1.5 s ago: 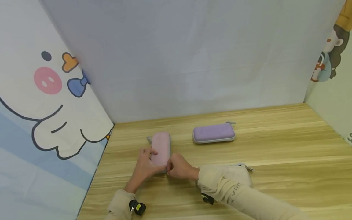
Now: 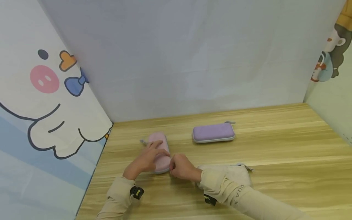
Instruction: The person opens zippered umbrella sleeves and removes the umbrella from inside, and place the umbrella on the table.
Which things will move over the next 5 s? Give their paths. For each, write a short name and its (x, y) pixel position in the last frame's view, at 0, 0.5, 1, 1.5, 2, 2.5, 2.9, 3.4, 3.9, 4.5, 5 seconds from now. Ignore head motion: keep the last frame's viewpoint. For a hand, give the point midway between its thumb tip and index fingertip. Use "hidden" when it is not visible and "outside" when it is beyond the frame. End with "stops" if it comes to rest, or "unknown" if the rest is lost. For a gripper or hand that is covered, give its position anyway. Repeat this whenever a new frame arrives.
pink zippered umbrella case: (159, 152) (157, 155) (156, 156) stops
left hand: (159, 156) (161, 156) (163, 157) (162, 157) (163, 156) (163, 155) stops
right hand: (171, 168) (174, 165) (175, 163) stops

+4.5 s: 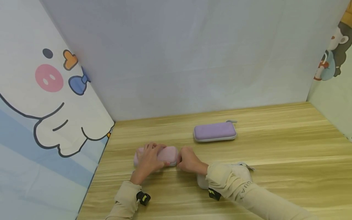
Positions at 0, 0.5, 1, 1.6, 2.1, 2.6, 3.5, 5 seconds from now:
left hand: (167, 151) (165, 151) (148, 153) stops
right hand: (179, 162) (179, 161) (181, 161) (180, 162) (179, 162) (175, 164) (172, 164) (169, 166)

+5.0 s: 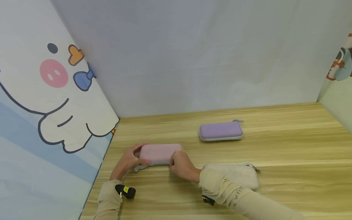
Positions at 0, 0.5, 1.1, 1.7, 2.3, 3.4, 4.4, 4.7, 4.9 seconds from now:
left hand: (149, 149) (149, 149) (149, 149) (149, 149) (149, 149) (150, 149) (148, 141) (145, 139) (144, 141)
right hand: (172, 164) (171, 164) (170, 163) (167, 164) (165, 164) (160, 164) (160, 156) (162, 150) (164, 147)

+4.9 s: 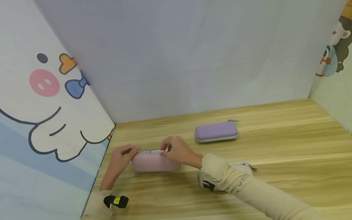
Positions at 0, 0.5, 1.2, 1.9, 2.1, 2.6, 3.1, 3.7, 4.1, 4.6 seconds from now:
pink zippered umbrella case: (156, 161) (155, 162) (156, 171) (156, 173) stops
folded pink umbrella: hidden (156, 157) (156, 157) (155, 160) (155, 160) (154, 160) (157, 159) (158, 154) (156, 150) (157, 138)
left hand: (140, 146) (139, 152) (137, 166) (140, 177) stops
right hand: (160, 150) (163, 145) (166, 151) (167, 156) (165, 156) (163, 155) (167, 154) (169, 149) (168, 144) (169, 133)

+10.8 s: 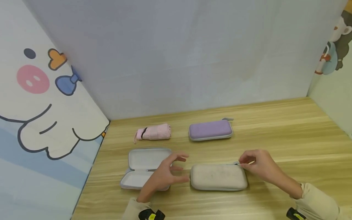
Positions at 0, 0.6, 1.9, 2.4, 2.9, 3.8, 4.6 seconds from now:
left hand: (186, 163) (194, 172) stops
right hand: (234, 161) (232, 160) (231, 160) (232, 161) (232, 162) (236, 163) (239, 166)

